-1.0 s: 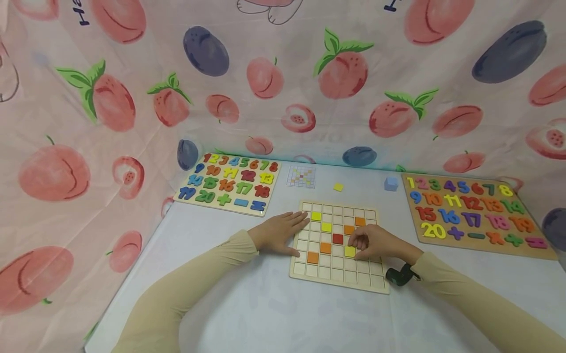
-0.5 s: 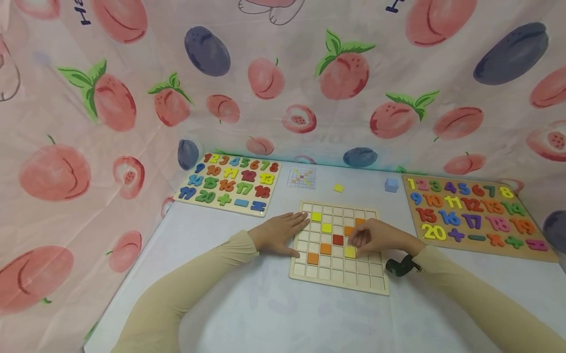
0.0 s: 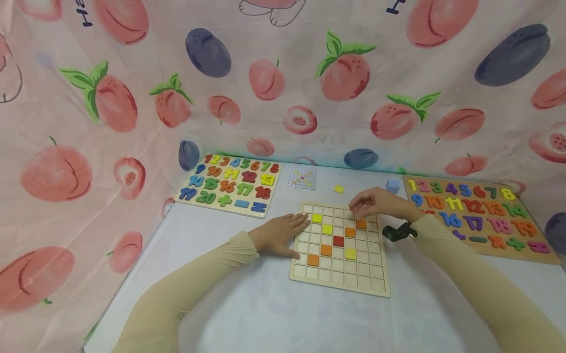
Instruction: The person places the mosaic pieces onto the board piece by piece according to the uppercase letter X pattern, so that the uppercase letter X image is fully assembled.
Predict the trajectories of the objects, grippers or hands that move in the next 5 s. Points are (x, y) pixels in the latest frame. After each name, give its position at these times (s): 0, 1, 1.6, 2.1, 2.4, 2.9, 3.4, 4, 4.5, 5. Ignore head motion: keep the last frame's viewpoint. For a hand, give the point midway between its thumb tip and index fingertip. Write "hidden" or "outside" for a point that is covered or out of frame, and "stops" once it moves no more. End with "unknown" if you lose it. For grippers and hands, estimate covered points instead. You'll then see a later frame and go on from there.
yellow square mosaic tile: (340, 189) (339, 189) (339, 190) (340, 192) (340, 192) (342, 192) (347, 194) (353, 214) (359, 239) (363, 258)
right hand: (353, 211) (342, 187) (341, 191) (341, 192) (342, 193) (344, 193) (350, 195) (355, 216) (361, 241) (365, 259)

